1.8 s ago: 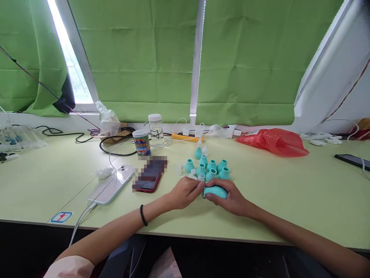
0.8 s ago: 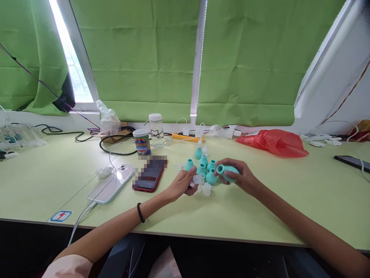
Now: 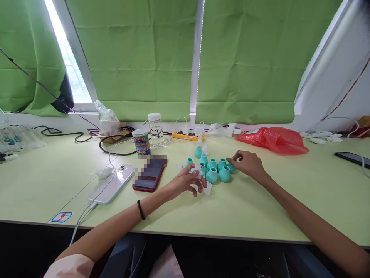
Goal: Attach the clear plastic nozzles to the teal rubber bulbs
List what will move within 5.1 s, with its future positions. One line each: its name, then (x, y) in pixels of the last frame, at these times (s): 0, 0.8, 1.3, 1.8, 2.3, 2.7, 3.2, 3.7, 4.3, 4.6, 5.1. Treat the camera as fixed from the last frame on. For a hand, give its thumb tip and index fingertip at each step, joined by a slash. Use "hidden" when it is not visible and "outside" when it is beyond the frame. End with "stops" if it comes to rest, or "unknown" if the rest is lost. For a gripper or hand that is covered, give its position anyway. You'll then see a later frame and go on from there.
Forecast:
clear plastic nozzle: (197, 170) (202, 186) (203, 186) (203, 185) (204, 184) (203, 184) (202, 183) (203, 181) (195, 176) (193, 177) hidden
left hand: (199, 170)/(202, 172) (204, 182)/(205, 187) (203, 181)/(201, 184) (205, 181)/(201, 183) (204, 179)/(201, 182) (203, 178)/(200, 180) (204, 178)/(200, 181) (204, 173)/(201, 178) (199, 179)/(196, 172) (194, 181)/(190, 178) (195, 183)/(191, 172)
right hand: (229, 159)/(235, 161) (209, 191)/(206, 190) (210, 191)/(206, 191) (210, 188)/(207, 190) (211, 187)/(208, 189) (210, 188)/(207, 189) (210, 187)/(205, 186) (212, 183)/(210, 185) (206, 176)/(204, 178) (199, 179)/(198, 183) (198, 179)/(197, 184)

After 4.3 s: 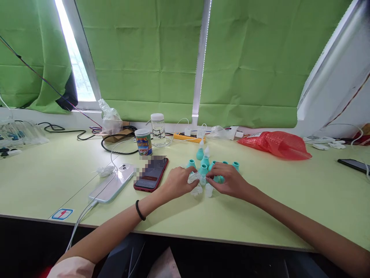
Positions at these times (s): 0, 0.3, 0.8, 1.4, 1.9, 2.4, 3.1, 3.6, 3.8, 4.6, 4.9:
teal rubber bulb: (205, 161) (205, 161) (205, 161) (205, 162) (216, 153) (209, 200) (210, 207) (207, 206) (209, 203) (219, 194) (218, 187)
clear plastic nozzle: (207, 151) (207, 151) (207, 151) (207, 152) (233, 141) (199, 197) (197, 202) (193, 205) (195, 198) (207, 185) (205, 181)
left hand: (201, 181)/(198, 174) (196, 183)/(192, 179) (197, 184)/(193, 174) (199, 192)/(195, 179) (196, 191)/(193, 181) (202, 184)/(190, 190) (194, 164)/(184, 180) (187, 172)/(182, 173) (196, 175)/(194, 177) (204, 187)/(208, 183) (203, 185)/(205, 184)
right hand: (208, 178)/(207, 180) (201, 181)/(200, 185) (200, 181)/(199, 186) (205, 158)/(209, 157) (222, 148)/(218, 145) (201, 201)/(201, 197) (199, 208)/(201, 204) (196, 213)/(199, 201) (198, 206)/(204, 204) (208, 189)/(215, 194) (208, 187)/(212, 191)

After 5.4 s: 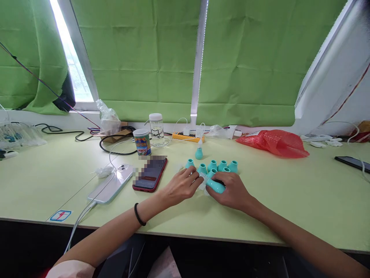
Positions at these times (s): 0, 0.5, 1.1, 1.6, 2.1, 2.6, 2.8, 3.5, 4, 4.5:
teal rubber bulb: (216, 186) (217, 185) (217, 186) (216, 187) (218, 187) (218, 187) (217, 187) (211, 197) (218, 195) (216, 152)
clear plastic nozzle: (203, 178) (204, 178) (204, 181) (204, 183) (204, 181) (203, 181) (202, 180) (201, 191) (194, 181) (195, 188)
left hand: (198, 182)/(201, 181) (200, 179)/(202, 177) (200, 184)/(201, 184) (200, 182)/(200, 183) (190, 166)/(190, 168) (187, 176)/(191, 175) (189, 172)/(192, 170) (206, 185)/(194, 197) (198, 169)/(189, 185) (198, 196)/(198, 187)
right hand: (209, 185)/(213, 187) (209, 186)/(214, 190) (209, 188)/(216, 192) (209, 188)/(218, 194) (210, 189)/(212, 188) (208, 188)/(211, 188) (208, 188)/(211, 187) (203, 201)/(203, 194) (208, 198)/(210, 190) (213, 148)/(212, 145)

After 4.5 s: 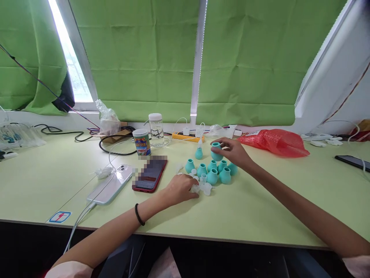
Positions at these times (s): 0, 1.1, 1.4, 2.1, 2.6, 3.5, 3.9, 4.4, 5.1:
teal rubber bulb: (217, 151) (204, 159) stops
teal rubber bulb: (199, 154) (199, 154) (193, 150) (194, 139) (223, 179) (223, 178) (226, 179) (224, 184) (224, 183)
clear plastic nozzle: (200, 144) (200, 144) (195, 141) (184, 136) (201, 177) (211, 187) (214, 187) (208, 180) (207, 180)
left hand: (198, 196)/(198, 187) (204, 193)/(197, 180) (204, 189)/(197, 181) (194, 168)/(190, 177) (195, 169)/(185, 181) (204, 190)/(188, 199) (190, 174)/(182, 172) (188, 167)/(189, 163) (203, 186)/(206, 182)
right hand: (213, 148)/(212, 145) (197, 149)/(199, 141) (193, 149)/(190, 148) (195, 151)/(192, 143) (219, 189)/(218, 191) (224, 169)/(220, 171) (225, 170)/(222, 172) (215, 181)/(223, 177) (214, 179)/(219, 176)

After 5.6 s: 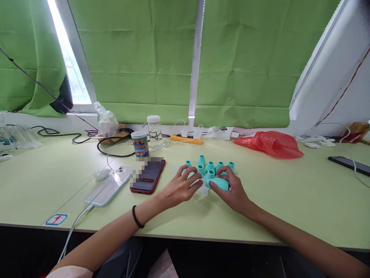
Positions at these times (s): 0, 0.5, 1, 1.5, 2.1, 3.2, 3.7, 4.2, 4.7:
teal rubber bulb: (220, 185) (219, 186) (220, 182) (219, 183) (223, 181) (216, 198) (219, 203) (230, 182) (219, 188)
clear plastic nozzle: (203, 181) (203, 183) (203, 181) (203, 181) (205, 178) (201, 200) (205, 209) (209, 206) (203, 193)
left hand: (198, 184)/(202, 184) (197, 185)/(200, 184) (199, 185)/(200, 182) (201, 188)/(204, 187) (185, 174)/(190, 172) (211, 210)/(197, 201) (216, 222)/(200, 209) (209, 210)/(202, 200) (204, 201)/(197, 195)
right hand: (211, 183)/(218, 178) (211, 185)/(218, 178) (212, 175)/(216, 177) (211, 178)/(216, 176) (215, 174)/(219, 173) (207, 201)/(204, 200) (212, 209)/(209, 208) (231, 185)/(221, 182) (224, 190)/(218, 185)

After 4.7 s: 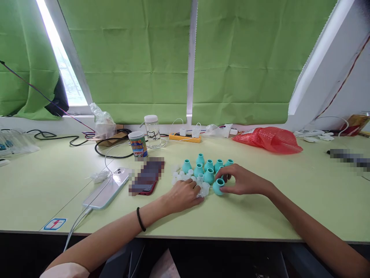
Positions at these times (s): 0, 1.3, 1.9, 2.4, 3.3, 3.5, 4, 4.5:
small clear plastic cap: hidden hidden hidden (183, 186) (185, 199) stops
left hand: (203, 200)/(196, 194) (200, 194)/(198, 183) (174, 167)/(178, 167) (185, 186)/(184, 184) (185, 177)/(182, 180) stops
right hand: (223, 189)/(217, 183) (208, 190)/(202, 186) (206, 203)/(200, 199) (203, 203)/(196, 199) stops

